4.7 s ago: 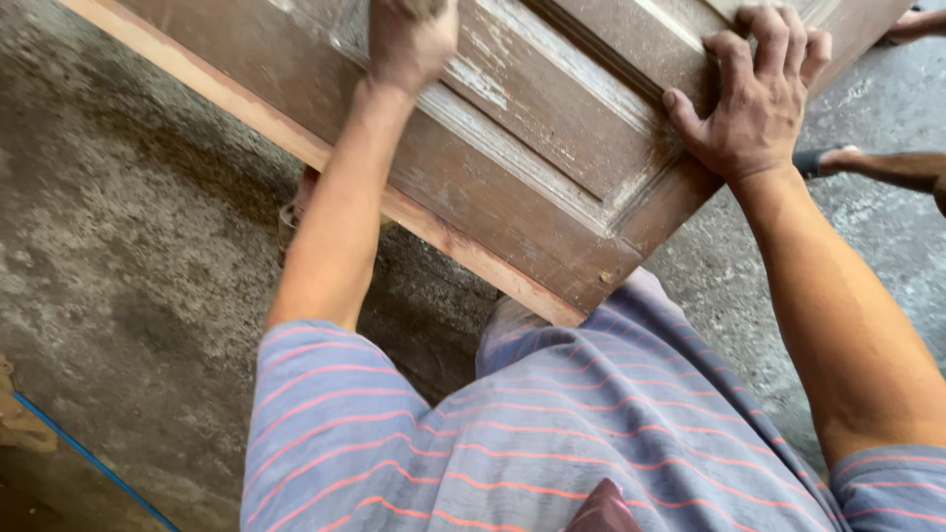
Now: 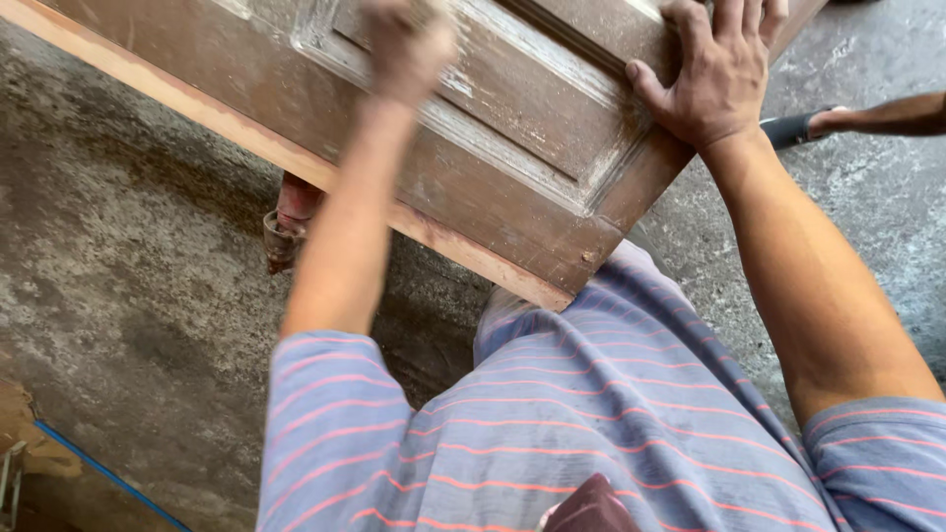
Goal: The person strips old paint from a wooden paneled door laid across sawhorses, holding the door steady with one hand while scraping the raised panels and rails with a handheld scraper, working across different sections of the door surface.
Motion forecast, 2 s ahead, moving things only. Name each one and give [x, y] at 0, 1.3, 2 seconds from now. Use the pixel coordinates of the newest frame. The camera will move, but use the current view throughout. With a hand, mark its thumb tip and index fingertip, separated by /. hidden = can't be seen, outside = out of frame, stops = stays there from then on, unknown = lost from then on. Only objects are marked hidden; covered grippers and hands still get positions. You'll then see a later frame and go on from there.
handheld paint scraper: [418, 15] [536, 281] [496, 249]
left hand: [471, 32]/[492, 38] [521, 268]/[520, 259] [477, 227]/[476, 226]
right hand: [649, 76]/[677, 27] [574, 200]/[570, 167] [500, 253]/[489, 208]

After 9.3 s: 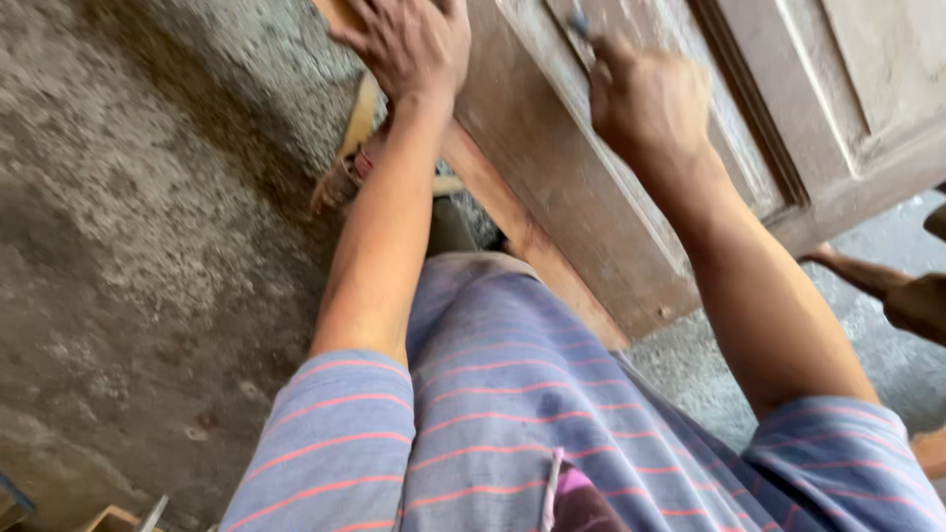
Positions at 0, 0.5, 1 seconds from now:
right hand: [603, 82]/[607, 63] [606, 77]/[604, 55] [593, 69]/[591, 47]

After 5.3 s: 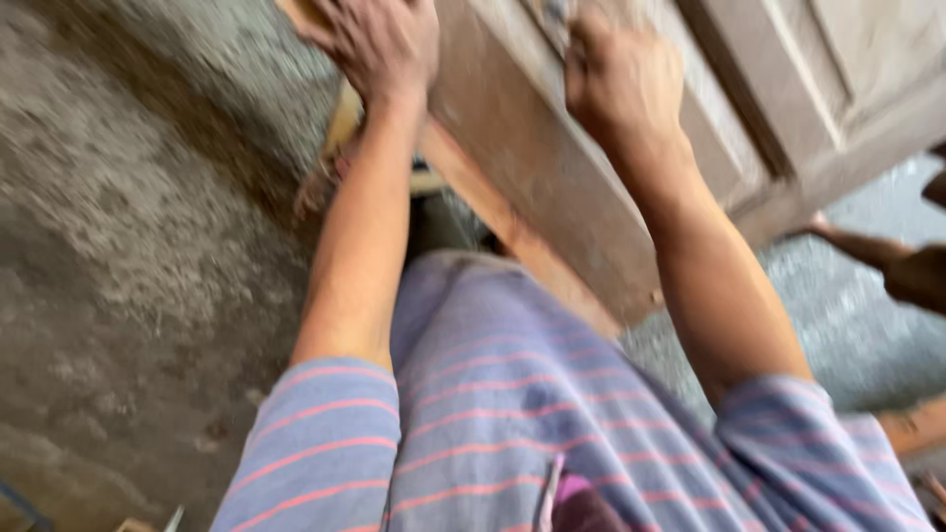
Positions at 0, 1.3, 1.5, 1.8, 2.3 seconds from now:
handheld paint scraper: [559, 15] [606, 46] [603, 31] [597, 9] outside
right hand: [594, 67]/[588, 57] [609, 69]/[609, 48] [595, 18]/[592, 7] [612, 44]/[609, 22] [605, 34]/[601, 8]

